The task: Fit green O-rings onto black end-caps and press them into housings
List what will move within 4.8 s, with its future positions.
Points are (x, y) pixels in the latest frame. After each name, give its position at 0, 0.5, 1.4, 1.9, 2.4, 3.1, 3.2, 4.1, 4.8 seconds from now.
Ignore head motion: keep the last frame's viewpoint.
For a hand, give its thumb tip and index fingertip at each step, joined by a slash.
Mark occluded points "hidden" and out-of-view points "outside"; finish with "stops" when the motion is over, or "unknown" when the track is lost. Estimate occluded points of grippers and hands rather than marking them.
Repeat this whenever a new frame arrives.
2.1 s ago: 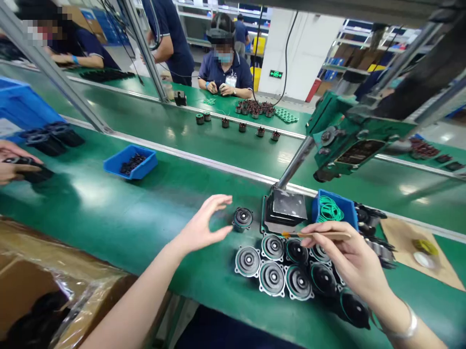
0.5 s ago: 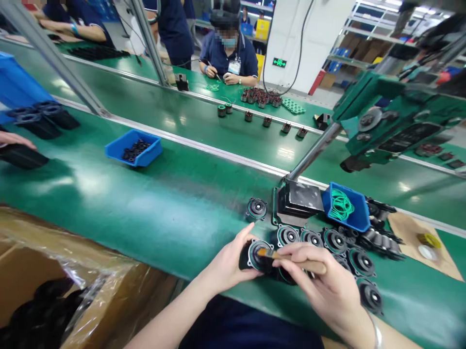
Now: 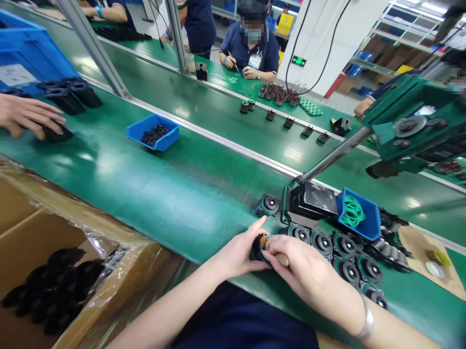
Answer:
small wooden-handled brush: (275, 251) (291, 262) (377, 236) (360, 231) (361, 224) (365, 226) (363, 223) (293, 211) (302, 221)
black housing with end-cap: (269, 205) (269, 205) (269, 205) (269, 205) (262, 196) (281, 180) stops
black housing with end-cap: (261, 248) (268, 249) (263, 224) (258, 221) (254, 218) (274, 193) stops
black housing with end-cap: (299, 235) (299, 235) (299, 235) (299, 235) (299, 235) (299, 235) (299, 235) (274, 232) (273, 231)
left hand: (268, 266)/(266, 216) (266, 265)/(264, 215) (259, 241)/(260, 214) (276, 245)/(299, 226) (250, 230)/(272, 199) (289, 216)/(300, 189) (288, 232)/(298, 207) (275, 250)/(270, 205) (274, 248)/(272, 205)
right hand: (273, 260)/(269, 259) (319, 300)/(293, 292) (386, 236)/(374, 234) (365, 229)/(354, 228) (366, 224)/(358, 224) (372, 224)/(361, 223) (367, 223)/(357, 222) (296, 213)/(292, 211) (300, 226)/(298, 223)

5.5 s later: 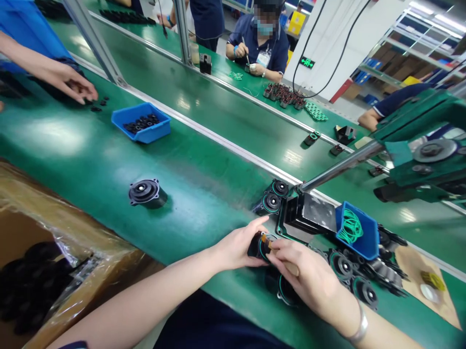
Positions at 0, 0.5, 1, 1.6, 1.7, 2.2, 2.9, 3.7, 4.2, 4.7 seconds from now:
small wooden-handled brush: (280, 256) (284, 263) (329, 260) (334, 275) (329, 274) (304, 257) (338, 327) (308, 311) (332, 289) (436, 337)
black housing with end-cap: (262, 246) (268, 247) (251, 188) (264, 182) stops
black housing with end-cap: (287, 290) (287, 290) (287, 290) (288, 286) (285, 283) (277, 280) (278, 283) (279, 284) (245, 212) (266, 197)
left hand: (266, 266)/(270, 217) (267, 266)/(271, 218) (249, 200)/(254, 171) (281, 316)/(284, 245) (281, 305)/(284, 245) (271, 301)/(274, 242) (271, 300)/(274, 250) (276, 303)/(280, 250) (244, 227)/(250, 192) (279, 273)/(286, 224)
right hand: (277, 265)/(273, 260) (311, 301)/(285, 290) (350, 301)/(339, 284) (343, 279)/(342, 274) (334, 277)/(331, 273) (305, 261)/(302, 260) (331, 329)/(337, 330) outside (360, 344)/(340, 328) (423, 337)/(439, 339)

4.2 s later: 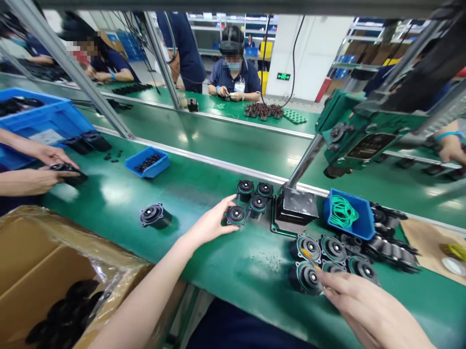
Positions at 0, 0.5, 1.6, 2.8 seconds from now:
small wooden-handled brush: (315, 266) (396, 283) (286, 251) (302, 291)
black housing with end-cap: (234, 215) (243, 197) stops
black housing with end-cap: (309, 277) (309, 277) (272, 278) (274, 281)
left hand: (237, 229)/(237, 197) (267, 262)/(263, 216) (270, 303)/(267, 245) (273, 300)/(265, 249)
right hand: (343, 310)/(323, 298) (388, 287)/(396, 284) (286, 254)/(285, 255) (299, 293)/(303, 292)

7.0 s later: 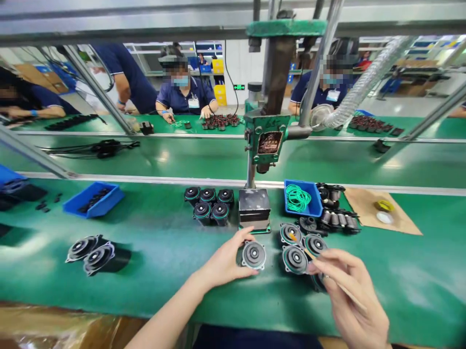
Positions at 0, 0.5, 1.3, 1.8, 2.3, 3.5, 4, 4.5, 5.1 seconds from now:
small wooden-handled brush: (328, 272) (248, 253) (246, 252) (255, 285) (221, 295) hidden hidden (339, 273) (373, 256)
black housing with end-cap: (253, 255) (236, 279) (236, 280) (239, 283) (239, 282) (184, 215) (185, 210) stops
left hand: (258, 274)/(254, 229) (240, 307)/(233, 247) (240, 304)/(231, 247) (247, 304)/(229, 253) (246, 303)/(227, 252) (187, 222)/(178, 198) outside (244, 282)/(238, 243) (291, 244)/(304, 220)
right hand: (326, 277)/(315, 267) (251, 255)/(251, 254) (245, 254)/(245, 255) (251, 293)/(253, 287) (229, 335)/(221, 326) unknown

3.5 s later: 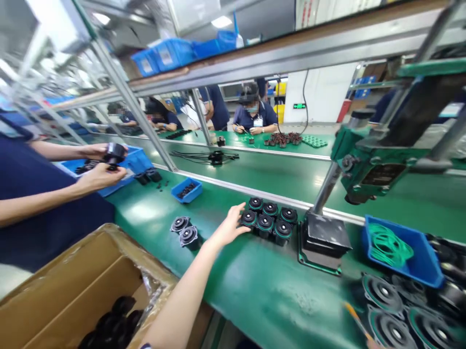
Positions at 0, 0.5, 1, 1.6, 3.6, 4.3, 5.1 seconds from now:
small wooden-handled brush: hidden hidden outside outside outside (332, 277) (344, 294)
black housing with end-cap: (382, 294) (382, 294) (382, 294) (383, 286) (300, 281) (309, 304) (309, 304)
left hand: (251, 227)/(246, 203) (148, 205)/(93, 199) (315, 316)/(311, 269) (381, 301)/(406, 275) (313, 293)/(297, 255) (312, 332)/(296, 265) (311, 328)/(297, 264)

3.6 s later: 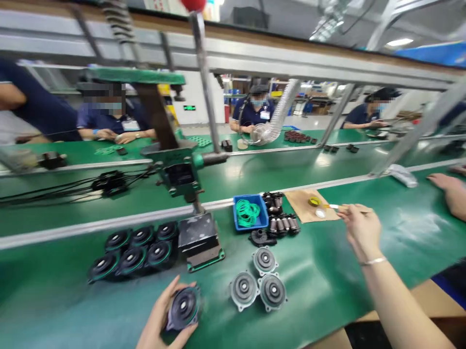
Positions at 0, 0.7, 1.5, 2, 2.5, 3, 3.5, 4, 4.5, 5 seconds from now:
small wooden-handled brush: (342, 208) (185, 293) (198, 301) (176, 324) outside (201, 325) (222, 307) (243, 290) (263, 273) (182, 300)
black housing with end-cap: (183, 306) (192, 325) (191, 327) (193, 326) (190, 328) (179, 337) (59, 297) (82, 253) stops
black housing with end-cap: (244, 288) (244, 288) (244, 288) (244, 288) (244, 288) (244, 288) (244, 288) (244, 288) (209, 309) (177, 343)
left hand: (192, 311)/(178, 277) outside/(176, 291) outside/(174, 291) outside/(174, 292) outside/(173, 291) outside/(161, 303) (63, 310)/(56, 267) (128, 301)/(123, 261) (214, 332)/(213, 272) outside/(171, 298)
right hand: (351, 198)/(353, 203) (186, 292)/(192, 290) (196, 305)/(195, 305) (173, 330)/(168, 334) outside outside unknown

